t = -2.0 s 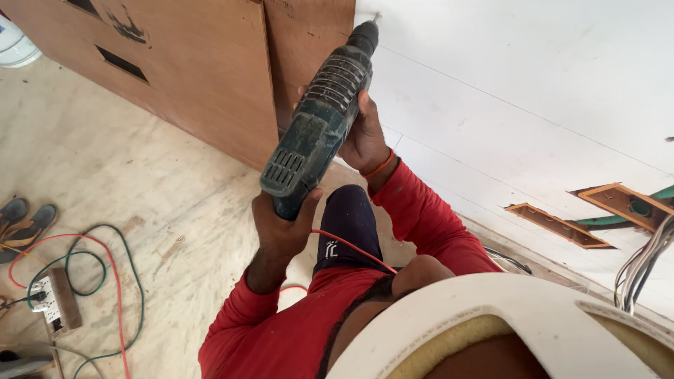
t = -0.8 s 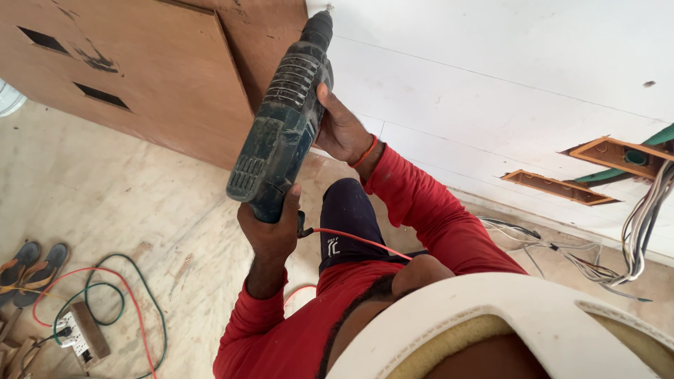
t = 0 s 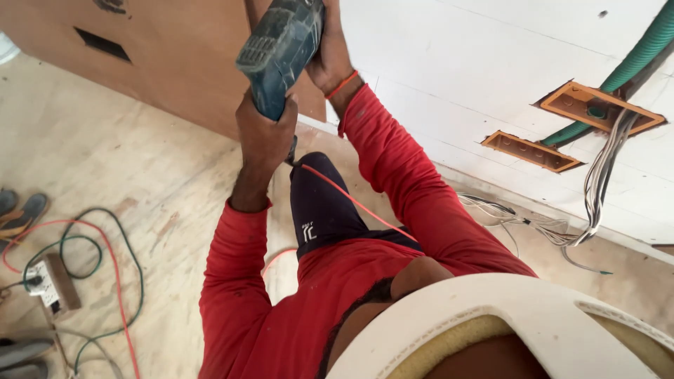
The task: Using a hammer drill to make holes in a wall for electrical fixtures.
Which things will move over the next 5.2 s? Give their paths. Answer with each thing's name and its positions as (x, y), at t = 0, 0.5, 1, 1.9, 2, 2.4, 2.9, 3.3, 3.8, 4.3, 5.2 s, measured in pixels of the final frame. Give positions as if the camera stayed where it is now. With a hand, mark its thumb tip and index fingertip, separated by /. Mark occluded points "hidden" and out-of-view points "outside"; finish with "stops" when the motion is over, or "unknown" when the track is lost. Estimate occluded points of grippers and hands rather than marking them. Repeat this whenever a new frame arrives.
dark teal hammer drill: (284, 37) (284, 33) (287, 39) (272, 48) (271, 53) (267, 58) (275, 57) (262, 123) (293, 152) (294, 148) (298, 145)
left hand: (292, 96)/(278, 85) (288, 95)/(272, 85) (289, 99)/(278, 85) (281, 98)/(267, 89) (280, 101)/(266, 91) (284, 110)/(270, 105) (280, 123)/(268, 117) (270, 170)/(272, 167) (288, 179)/(305, 178) (293, 174)/(309, 175) (307, 174)/(308, 176)
right hand: outside/(295, 2) outside/(290, 5) outside/(293, 9) (319, 5)/(287, 11) (320, 14)/(288, 17) (315, 17)/(285, 23) (316, 22)/(293, 15) (292, 95)/(281, 82) (289, 129)/(302, 123) (293, 125)/(308, 119) (299, 123)/(310, 118)

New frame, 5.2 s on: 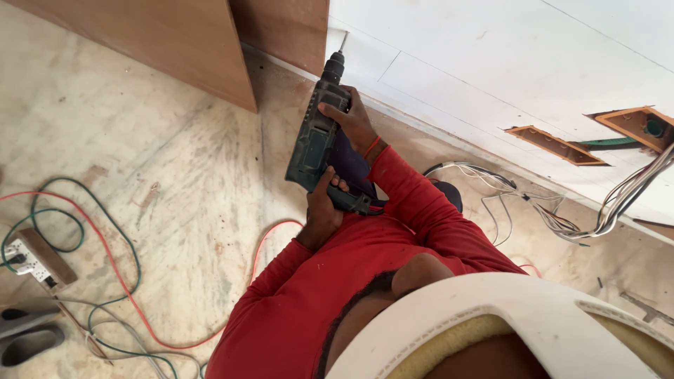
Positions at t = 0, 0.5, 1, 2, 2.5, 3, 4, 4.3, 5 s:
dark teal hammer drill: (318, 132) (318, 126) (318, 126) (322, 119) (323, 122) (313, 129) (316, 123) (316, 128) (282, 181)
left hand: (331, 170)/(332, 170) (331, 168)/(332, 167) (332, 165)/(333, 165) (334, 159)/(335, 158) (329, 159)/(329, 160) (323, 168)/(324, 166) (328, 157)/(327, 159) (327, 165)/(327, 164) (290, 216)/(296, 213)
right hand: (321, 106)/(332, 90) (324, 100)/(331, 85) (327, 96)/(334, 83) (334, 80)/(336, 78) (332, 85)/(339, 85) (332, 96)/(330, 88) (331, 82)/(331, 83) (334, 92)/(332, 91) (292, 152)/(297, 141)

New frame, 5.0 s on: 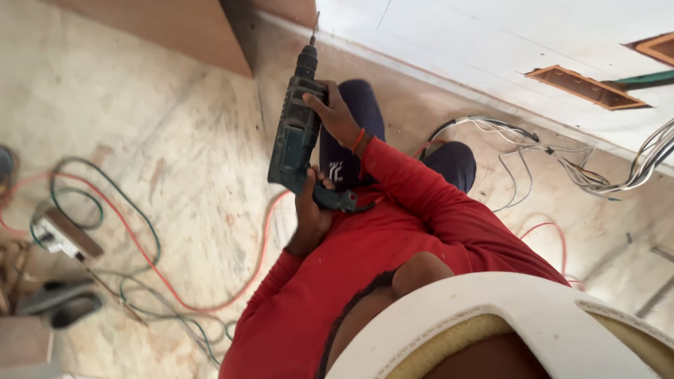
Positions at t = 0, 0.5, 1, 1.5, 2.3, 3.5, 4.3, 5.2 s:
dark teal hammer drill: (297, 132) (309, 110) (310, 101) (310, 94) (312, 90) (312, 89) (312, 141) (492, 177)
left hand: (309, 170)/(314, 166) (297, 135)/(317, 135) (298, 122)/(317, 122) (311, 114)/(317, 120) (314, 113)/(318, 118) (310, 113)/(314, 115) (355, 210)/(346, 179) (506, 133)/(510, 146)
right hand: (306, 96)/(310, 85) (307, 81)/(325, 79) (313, 71)/(326, 66) (315, 63)/(326, 61) (318, 60)/(329, 55) (317, 60)/(330, 55) (315, 117)/(317, 88) (457, 216)/(484, 201)

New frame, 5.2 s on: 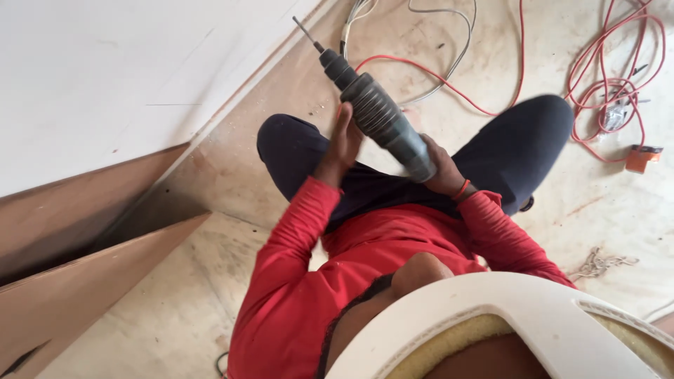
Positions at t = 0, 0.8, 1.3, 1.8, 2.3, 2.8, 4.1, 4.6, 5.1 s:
dark teal hammer drill: (385, 123) (380, 65) (381, 57) (375, 55) (369, 52) (368, 48) (382, 89) (410, 46) (387, 33)
left hand: (346, 102)/(366, 88) (367, 28)/(359, 34) (361, 22)/(356, 26) (357, 25)/(347, 26) (355, 39)/(329, 36) (351, 36)/(318, 32) (374, 55)/(360, 55) outside outside
right hand: (406, 169)/(407, 137) (382, 95)/(382, 96) (391, 74)/(387, 85) (381, 75)/(382, 83) (374, 71)/(374, 78) (372, 69)/(374, 78) (382, 126)/(382, 119) (420, 98)/(444, 50) (413, 89)/(426, 35)

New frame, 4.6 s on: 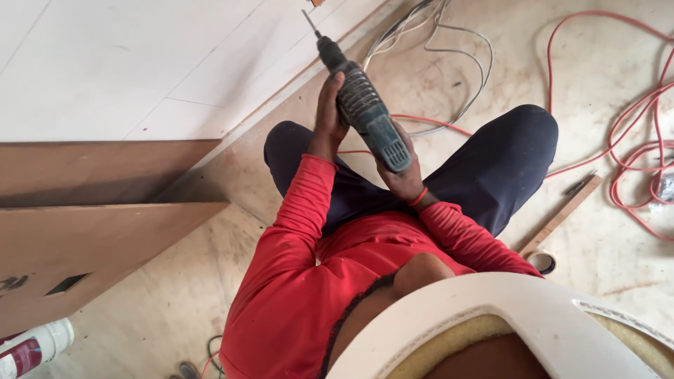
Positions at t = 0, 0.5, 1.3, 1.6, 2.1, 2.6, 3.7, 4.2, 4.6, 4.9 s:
dark teal hammer drill: (369, 114) (348, 102) (345, 99) (388, 66) (634, 98) (396, 22) (375, 59) (393, 78) (450, 47) outside
left hand: (339, 74)/(355, 66) (314, 60)/(339, 54) (328, 108)/(350, 88) (406, 78)/(427, 68) (646, 104)/(660, 109) (385, 39)/(404, 24) unknown
right hand: (378, 158)/(396, 121) (371, 150)/(379, 107) (337, 155)/(326, 129) (365, 132)/(356, 103) (463, 80)/(496, 41) (410, 88)/(428, 37) (396, 117)/(407, 63) (413, 135)/(428, 91) (466, 133)/(464, 112) (449, 106)/(467, 64)

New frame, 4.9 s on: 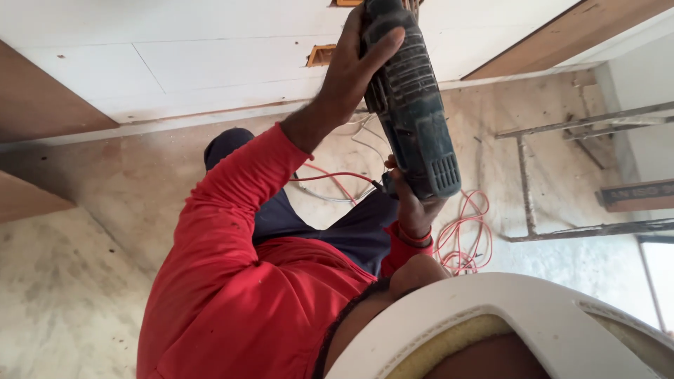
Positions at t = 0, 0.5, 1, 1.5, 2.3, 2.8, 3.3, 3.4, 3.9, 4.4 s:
dark teal hammer drill: (410, 100) (396, 101) (503, 153) (579, 106) (537, 64) (592, 58) (606, 90) (603, 89) (597, 82) (590, 62)
left hand: (387, 46)/(387, 1) (387, 33)/(391, 15) (510, 116)/(505, 89) (567, 69)/(561, 36) (517, 33)/(510, 16) (563, 48)/(562, 14) (574, 47)/(571, 32) (573, 47)/(571, 37) (566, 39)/(568, 32) (559, 42)/(567, 23)
right hand: (396, 171)/(413, 150) (384, 171)/(429, 148) (469, 196)/(509, 202) (551, 133)/(591, 134) (522, 99)/(552, 94) (569, 113)/(621, 109) (578, 109)/(616, 107) (575, 107)/(613, 107) (572, 100)/(608, 99) (564, 111)/(614, 107)

